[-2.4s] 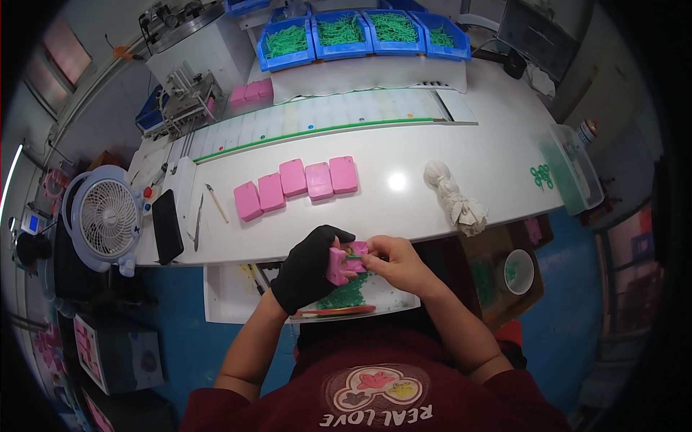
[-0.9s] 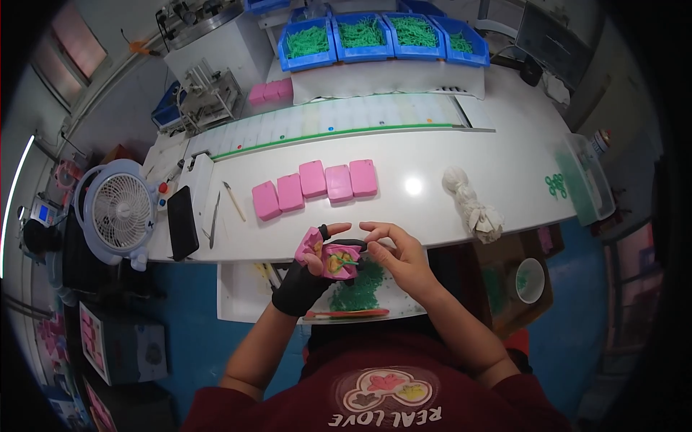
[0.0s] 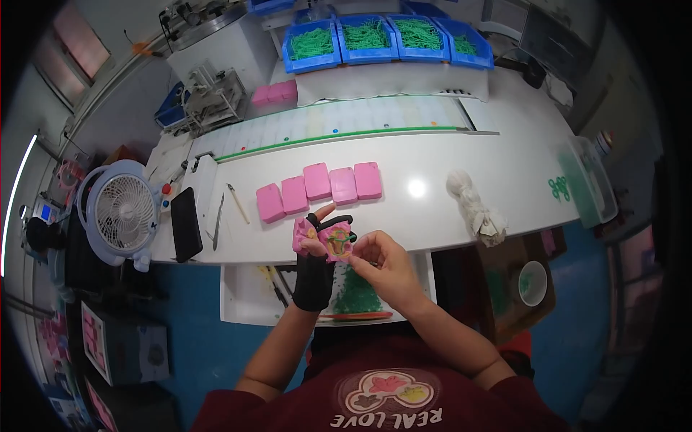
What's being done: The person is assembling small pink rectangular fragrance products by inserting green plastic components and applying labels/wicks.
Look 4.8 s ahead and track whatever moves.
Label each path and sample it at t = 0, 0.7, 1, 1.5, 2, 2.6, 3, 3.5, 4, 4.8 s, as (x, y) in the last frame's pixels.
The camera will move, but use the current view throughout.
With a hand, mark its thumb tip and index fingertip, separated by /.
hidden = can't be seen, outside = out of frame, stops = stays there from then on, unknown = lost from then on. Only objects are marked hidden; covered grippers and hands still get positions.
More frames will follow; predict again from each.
pink rubber mold: (324, 240) (334, 239) (331, 237) (328, 232) (341, 239) (338, 228) stops
green looped plastic piece: (338, 240) (349, 239) (350, 240) (368, 229) (378, 230) (364, 253) (366, 257) stops
left hand: (301, 241)/(333, 208) (310, 239)/(340, 203) (307, 234)/(341, 204) (336, 231)/(318, 217) (365, 256)/(325, 216) (359, 261)/(361, 252) stops
right hand: (345, 262)/(352, 254) (360, 243)/(367, 244) (359, 249)/(367, 249) (383, 224)/(380, 234) (391, 225)/(387, 236) (376, 257)/(380, 255) (377, 259)/(383, 258) (378, 257)/(378, 260) stops

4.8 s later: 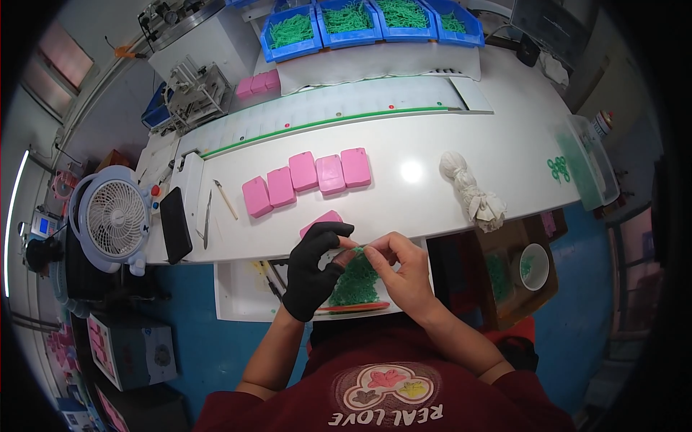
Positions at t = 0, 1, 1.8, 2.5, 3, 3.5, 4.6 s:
green looped plastic piece: (358, 249) (356, 252) (356, 253) (358, 256) (357, 253) (352, 258) (345, 257)
left hand: (351, 255)/(353, 247) (351, 260)/(350, 247) (350, 263)/(349, 249) (354, 267)/(354, 251) (349, 265)/(348, 250) (356, 276)/(344, 237) (349, 263)/(348, 248)

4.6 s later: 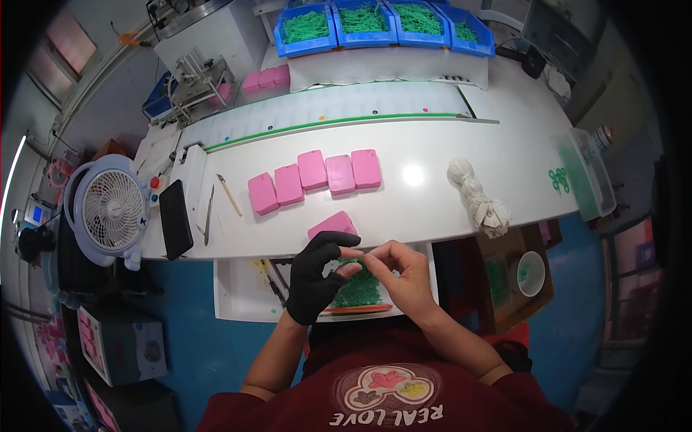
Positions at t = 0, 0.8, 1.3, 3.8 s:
green looped plastic piece: (355, 261) (289, 277) (279, 278) (347, 279)
left hand: (358, 268)/(358, 253) (298, 283)/(294, 271) (287, 283)/(283, 273) unknown
right hand: (367, 260)/(369, 262) (235, 220)/(226, 218) (238, 225)/(236, 224) (357, 278)/(355, 271)

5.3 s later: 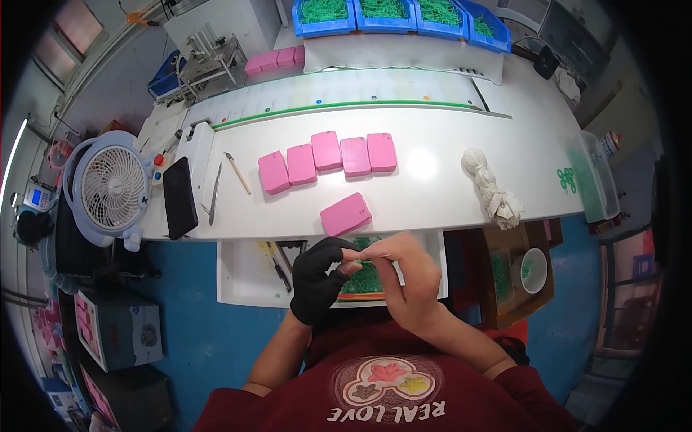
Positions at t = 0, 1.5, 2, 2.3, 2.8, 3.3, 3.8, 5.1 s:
pink rubber mold: (346, 214) (346, 214) (346, 214) (346, 214) (346, 214) (346, 214) (346, 214) (374, 223)
green looped plastic piece: (360, 259) (355, 261) (388, 247) (556, 182) hidden hidden hidden hidden
left hand: (359, 265)/(359, 256) (355, 269)/(355, 254) (360, 264)/(349, 232) (319, 239)/(316, 232) (331, 235)/(327, 234) (354, 245)/(354, 237) (293, 254)/(291, 249) (382, 224)/(370, 205)
right hand: (370, 258)/(368, 253) (371, 268)/(373, 262) (403, 256)/(408, 253) (559, 199)/(563, 201) (611, 198)/(612, 201) (339, 202)/(321, 194) (272, 213)/(270, 210) (393, 215)/(386, 225)

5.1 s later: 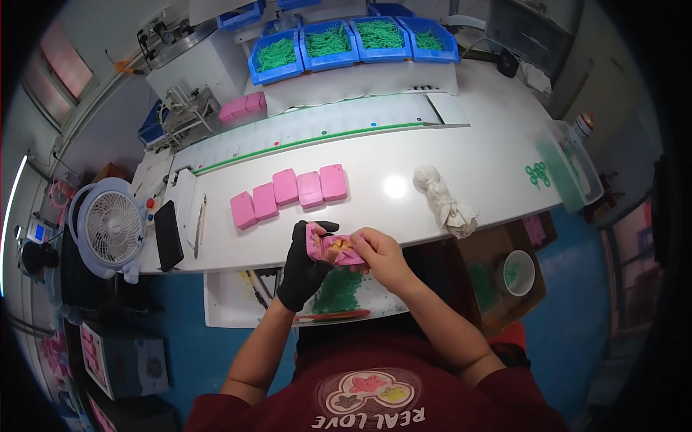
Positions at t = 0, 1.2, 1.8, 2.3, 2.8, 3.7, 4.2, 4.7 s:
pink rubber mold: (333, 247) (330, 260) (339, 257) (339, 251) (339, 255) (353, 236) stops
knotted white cloth pouch: (444, 201) (444, 201) (444, 201) (444, 201) (444, 201) (444, 201) (437, 192) (388, 217)
left hand: (337, 247)/(325, 231) (341, 256)/(329, 233) (342, 254)/(337, 233) (337, 257)/(328, 234) (343, 264)/(331, 237) (346, 254)/(336, 227) (358, 248)/(344, 217) (357, 248)/(345, 223)
right hand: (349, 238)/(347, 248) (347, 250)/(344, 258) (348, 253)/(348, 251) (346, 254)/(350, 242) (346, 254)/(351, 241) (361, 236)/(362, 229) (442, 217)/(446, 187) (412, 250)/(394, 225)

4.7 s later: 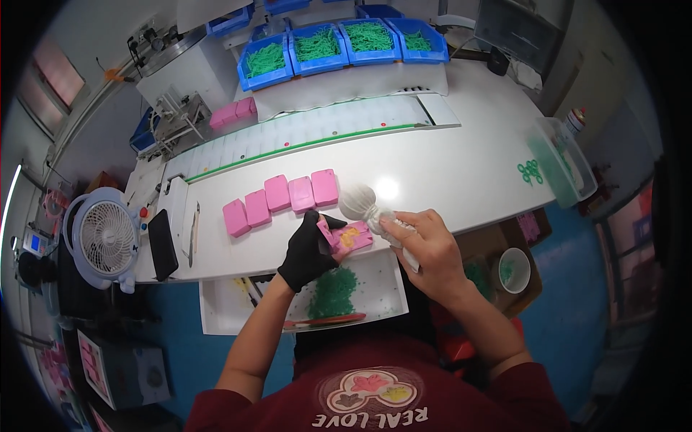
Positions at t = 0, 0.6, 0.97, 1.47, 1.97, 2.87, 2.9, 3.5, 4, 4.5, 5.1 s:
pink rubber mold: (346, 238) (345, 227) (351, 250) (346, 247) (351, 234) (370, 119) (374, 118) (354, 126) (382, 118) (347, 118) (347, 118)
knotted white cloth pouch: (378, 221) (450, 206) stops
left hand: (349, 253)/(336, 228) (358, 242)/(336, 202) (329, 241)/(341, 236) (339, 252)/(332, 241) (350, 264)/(327, 218) (378, 130)/(369, 109) (382, 127)/(373, 106) (356, 135)/(355, 112) (384, 127)/(378, 107) (344, 123)/(337, 111) (283, 236)/(256, 189)
right hand: (403, 253)/(384, 229) (389, 226)/(396, 209) (344, 256)/(352, 239) (342, 254)/(345, 239) (344, 228)/(350, 214) (401, 224)/(402, 218) (400, 225)/(402, 218) (398, 228)/(399, 219) (400, 228)/(399, 221) (401, 225)/(401, 218) (331, 226)/(332, 172)

